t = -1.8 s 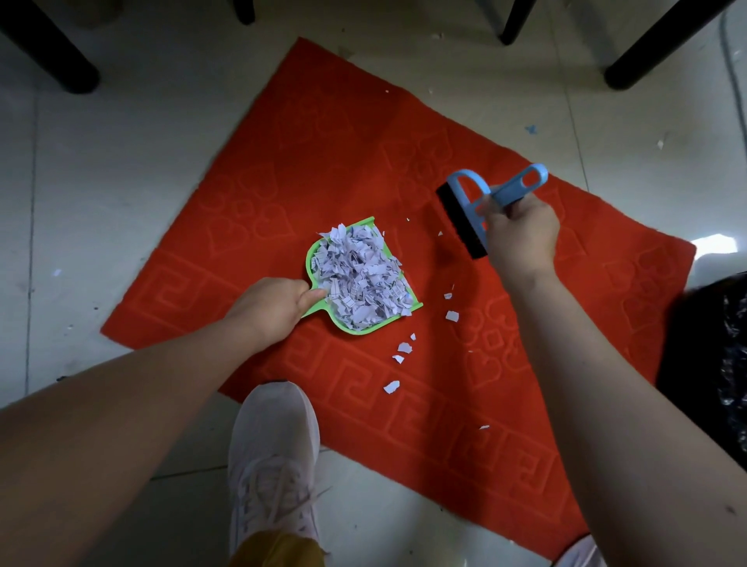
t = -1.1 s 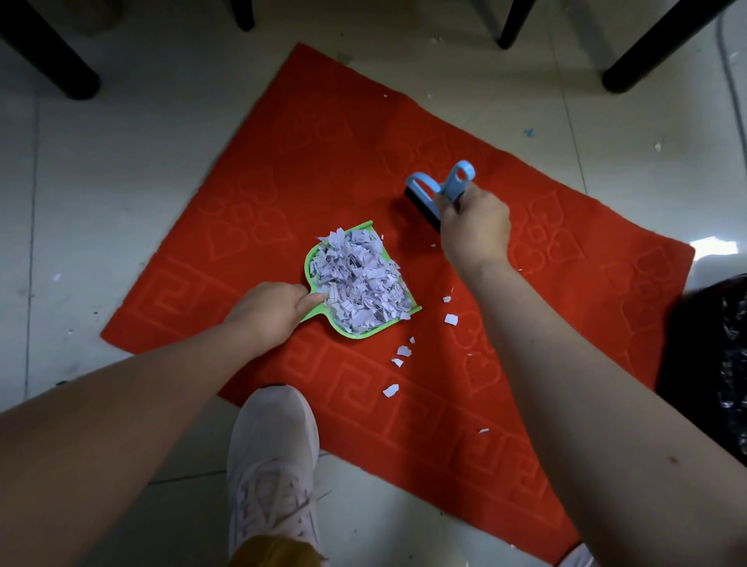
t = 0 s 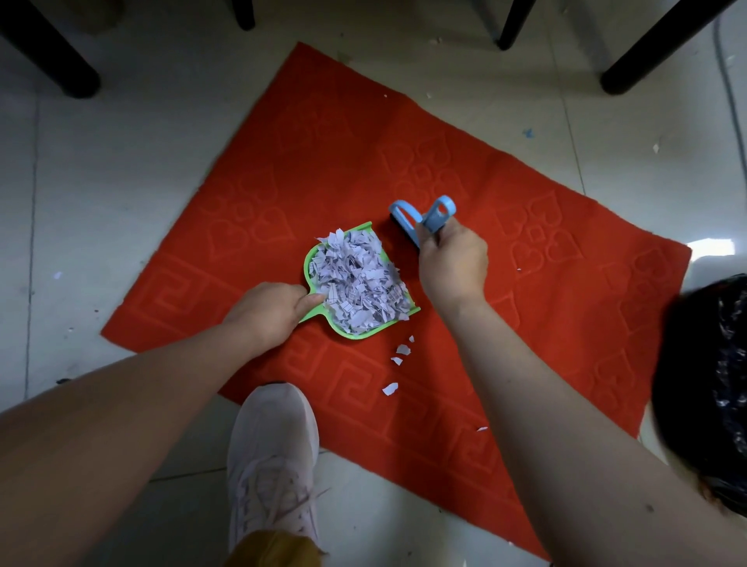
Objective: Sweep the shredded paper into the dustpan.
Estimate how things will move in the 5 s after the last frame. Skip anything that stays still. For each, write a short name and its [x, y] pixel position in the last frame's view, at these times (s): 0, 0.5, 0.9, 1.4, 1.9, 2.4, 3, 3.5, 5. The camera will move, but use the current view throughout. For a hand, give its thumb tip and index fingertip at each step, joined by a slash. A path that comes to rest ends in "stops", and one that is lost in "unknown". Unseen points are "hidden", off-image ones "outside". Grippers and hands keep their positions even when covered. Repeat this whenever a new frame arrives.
green dustpan: [356, 284] [349, 295] [350, 296] [349, 296] [350, 293] [350, 293] [341, 297] [285, 306] [316, 295]
blue hand brush: [420, 226] [500, 268] [452, 275] [430, 262] [395, 241] [404, 253] [429, 249] [342, 212] [373, 251]
pile of shredded paper: [358, 281] [353, 291] [353, 293] [351, 293] [351, 288] [351, 290] [343, 294] [288, 305] [316, 292]
left hand: [325, 292]/[292, 315] [317, 302]/[284, 325] [317, 304]/[284, 327] [318, 304]/[285, 327] [319, 301]/[287, 326] [318, 304]/[287, 327] [305, 310]/[274, 335] [249, 328]/[220, 354] [284, 308]/[253, 333]
right hand: [424, 219]/[426, 230] [508, 261]/[498, 265] [460, 267]/[449, 277] [435, 254]/[427, 267] [397, 235]/[399, 249] [409, 243]/[408, 259] [436, 237]/[428, 248] [340, 210]/[342, 205] [373, 235]/[382, 257]

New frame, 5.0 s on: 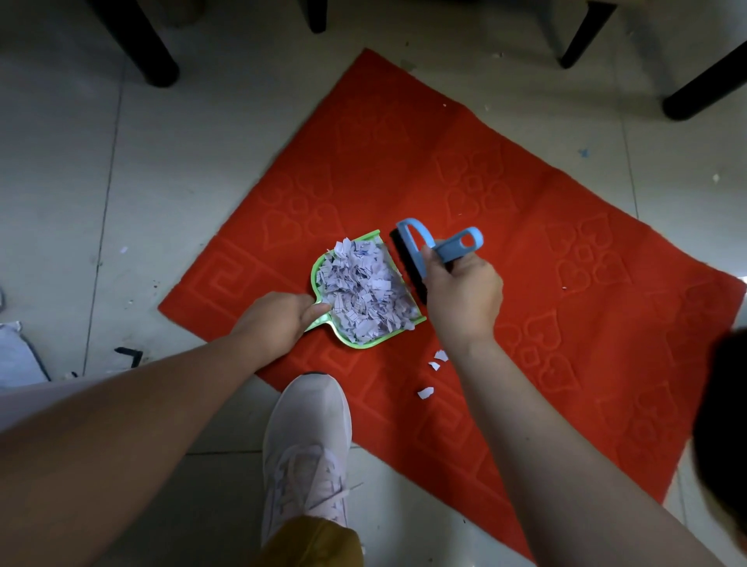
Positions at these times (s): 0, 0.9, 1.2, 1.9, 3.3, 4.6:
green dustpan: [363, 292] [381, 285] [381, 285] [389, 274] [386, 268] [374, 269]
blue hand brush: [427, 255] [461, 238] [486, 228] [458, 232] [440, 243] [398, 228]
pile of shredded paper: [363, 290] [382, 281] [383, 282] [391, 271] [387, 267] [370, 268]
left hand: [331, 302]/[300, 323] [350, 291]/[319, 313] [351, 292]/[319, 314] [358, 283]/[327, 305] [356, 279]/[326, 300] [355, 277]/[326, 300]
right hand: [430, 240]/[435, 261] [459, 231]/[459, 246] [493, 213]/[490, 230] [460, 225]/[459, 237] [446, 240]/[446, 255] [403, 231]/[402, 227]

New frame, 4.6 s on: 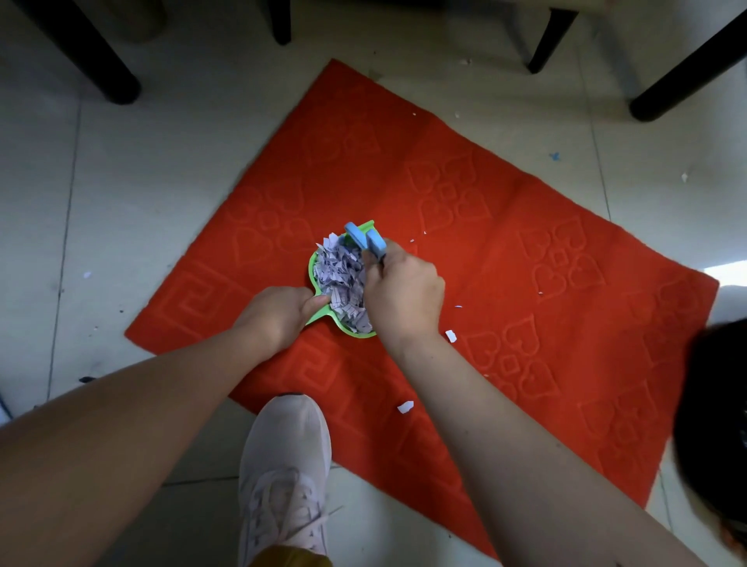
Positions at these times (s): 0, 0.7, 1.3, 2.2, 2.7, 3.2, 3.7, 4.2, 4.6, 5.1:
green dustpan: [348, 283] [354, 298] [352, 341] [359, 343] [357, 343] [351, 355] [355, 357] [433, 389] [449, 411] [450, 412]
blue hand brush: [366, 243] [456, 255] [499, 342] [441, 340] [455, 347] [450, 396] [477, 401] [573, 458] [551, 457] [555, 452]
pile of shredded paper: [344, 282] [352, 300] [347, 342] [356, 344] [354, 344] [349, 355] [353, 357] [431, 390] [448, 410] [448, 411]
left hand: [329, 292]/[300, 317] [320, 306]/[288, 329] [318, 339]/[281, 349] [328, 339]/[292, 350] [322, 338]/[286, 346] [317, 344]/[281, 349] [319, 350]/[284, 354] [399, 376]/[366, 379] [419, 399]/[384, 394] [419, 402]/[383, 398]
right hand: [371, 246]/[372, 241] [463, 242]/[460, 247] [506, 334]/[490, 360] [446, 334]/[433, 352] [462, 342]/[447, 358] [455, 390]/[426, 407] [488, 398]/[470, 395] [588, 458]/[553, 459] [565, 456]/[535, 455] [577, 458]/[550, 441]

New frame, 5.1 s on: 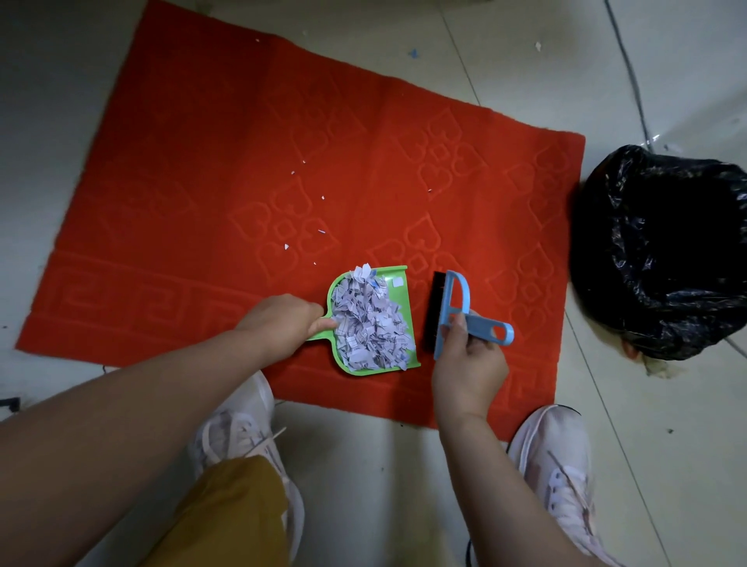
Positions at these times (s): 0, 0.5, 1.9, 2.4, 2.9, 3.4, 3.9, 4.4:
green dustpan: [371, 320] [313, 282] [245, 277] [250, 275] [255, 273] [255, 271] [255, 270] [316, 273]
blue hand brush: [456, 318] [402, 215] [310, 189] [328, 201] [346, 214] [334, 193] [324, 181] [423, 216]
pile of shredded paper: [369, 320] [310, 285] [242, 279] [248, 276] [254, 275] [253, 273] [252, 271] [313, 274]
left hand: [339, 320]/[306, 328] [273, 292]/[241, 310] [208, 291]/[177, 315] [214, 289]/[182, 312] [219, 287]/[188, 309] [218, 282]/[186, 306] [218, 282]/[186, 306] [279, 283]/[248, 302]
right hand: [469, 313]/[456, 313] [406, 207]/[390, 220] [312, 182]/[302, 206] [334, 194]/[320, 204] [350, 209]/[340, 213] [337, 186]/[331, 191] [326, 177]/[315, 187] [432, 210]/[419, 212]

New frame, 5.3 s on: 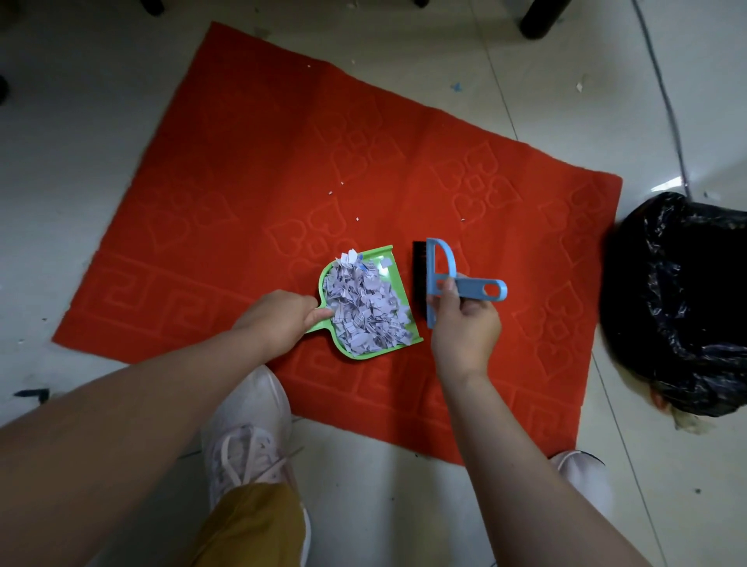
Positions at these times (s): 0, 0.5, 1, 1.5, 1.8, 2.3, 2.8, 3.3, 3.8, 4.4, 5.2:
green dustpan: [366, 303] [324, 268] [302, 255] [302, 249] [300, 245] [294, 230] [296, 227] [301, 221] [303, 219] [336, 216] [421, 231]
blue hand brush: [445, 284] [406, 183] [378, 187] [371, 176] [377, 126] [368, 129] [380, 121] [380, 122] [380, 130] [414, 130] [509, 184]
pile of shredded paper: [364, 305] [321, 270] [300, 257] [300, 251] [297, 247] [293, 232] [294, 228] [299, 222] [301, 222] [334, 217] [418, 233]
left hand: [334, 308]/[302, 325] [289, 279]/[258, 303] [268, 267]/[239, 290] [268, 261]/[240, 285] [264, 256]/[236, 282] [261, 241]/[233, 266] [263, 238]/[235, 264] [269, 231]/[241, 256] [271, 230]/[243, 255] [303, 227]/[274, 250] [391, 236]/[363, 254]
right hand: [451, 277]/[439, 278] [411, 178]/[402, 184] [383, 183]/[375, 187] [376, 173]/[363, 178] [378, 120]/[368, 126] [374, 124]/[366, 129] [387, 118]/[378, 125] [386, 119]/[375, 118] [383, 125]/[370, 128] [424, 125]/[412, 128] [517, 180]/[509, 178]

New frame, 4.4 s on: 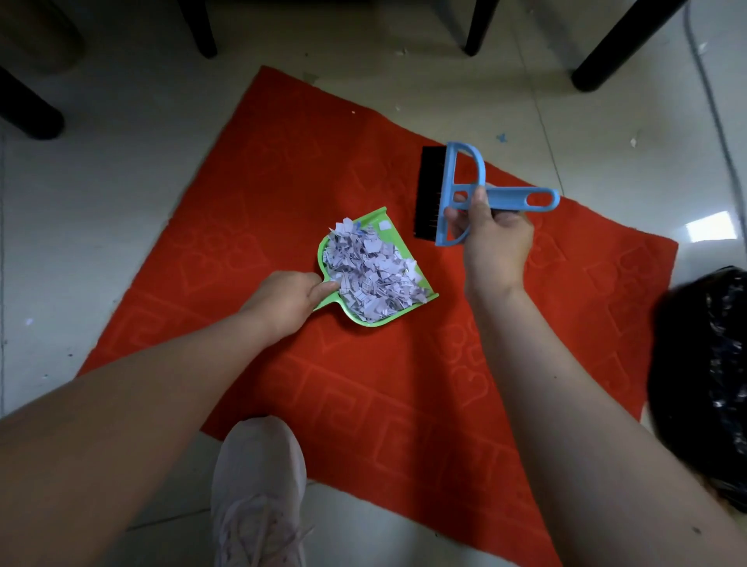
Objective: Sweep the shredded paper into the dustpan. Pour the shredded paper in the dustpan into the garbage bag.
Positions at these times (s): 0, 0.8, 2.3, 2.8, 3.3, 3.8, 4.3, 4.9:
green dustpan: [372, 270] [459, 291] outside outside outside outside outside outside
blue hand brush: [466, 196] [562, 255] outside outside outside outside outside outside
pile of shredded paper: [370, 271] [457, 292] outside outside outside outside outside outside
left hand: [338, 278]/[306, 302] [427, 293]/[397, 310] outside outside outside outside outside outside
right hand: [476, 191]/[464, 195] [572, 252]/[564, 249] outside outside outside outside outside outside

